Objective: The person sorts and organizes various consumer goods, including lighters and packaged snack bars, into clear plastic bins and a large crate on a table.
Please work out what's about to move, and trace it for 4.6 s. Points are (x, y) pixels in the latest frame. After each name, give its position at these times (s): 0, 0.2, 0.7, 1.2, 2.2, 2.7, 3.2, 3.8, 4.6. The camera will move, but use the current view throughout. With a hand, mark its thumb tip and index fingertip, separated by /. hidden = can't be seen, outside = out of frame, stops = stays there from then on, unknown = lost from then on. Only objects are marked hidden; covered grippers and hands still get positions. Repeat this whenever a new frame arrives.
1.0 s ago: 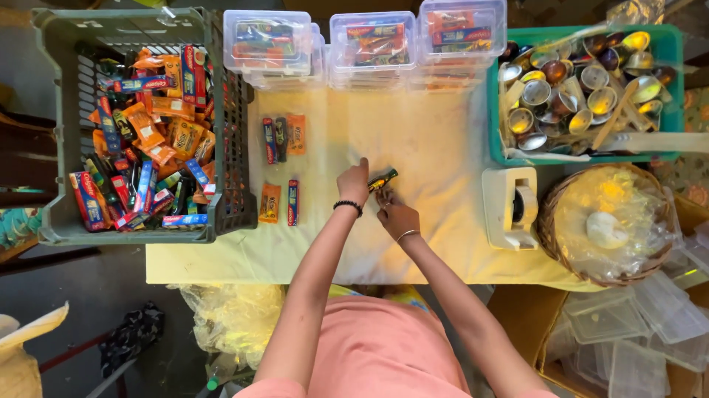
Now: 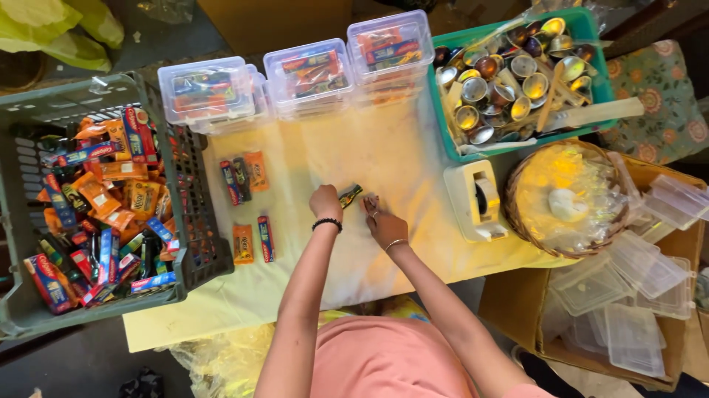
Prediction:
small dark green tube: (349, 196) (349, 196) (352, 197) (357, 212) (370, 249) (380, 245) (393, 246) (380, 240) (381, 237)
small pinkish-brown cloth: (371, 206) (376, 207) (376, 213) (374, 229) (371, 218) (369, 213) (396, 221) (364, 227) (383, 210)
left hand: (328, 200)/(331, 199) (331, 200)/(333, 199) (340, 207)/(341, 202) (376, 246)/(372, 245) (374, 266)/(370, 264) (362, 213)/(374, 207) (388, 233)/(396, 253) (370, 237)/(383, 259) (368, 231)/(383, 250)
right hand: (369, 218)/(371, 218) (374, 219)/(371, 212) (375, 214)/(377, 203) (379, 243)/(363, 233) (377, 263)/(378, 241) (383, 218)/(380, 204) (405, 220)/(385, 225) (389, 229)/(383, 229) (376, 220)/(376, 220)

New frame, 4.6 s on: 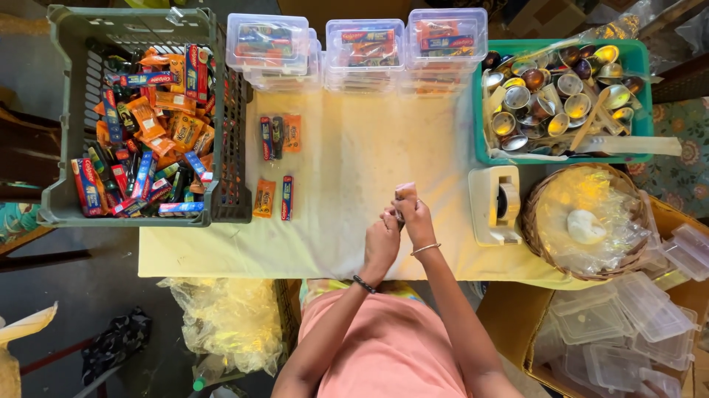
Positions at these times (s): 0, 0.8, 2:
small dark green tube: (398, 218) (388, 219) (381, 235)
small pinkish-brown cloth: (405, 192) (393, 189) (375, 166)
left hand: (387, 210)/(397, 231) (375, 202)/(389, 221) (362, 222)/(369, 240)
right hand: (397, 200)/(397, 202) (391, 192)/(378, 182) (474, 191)/(449, 167)

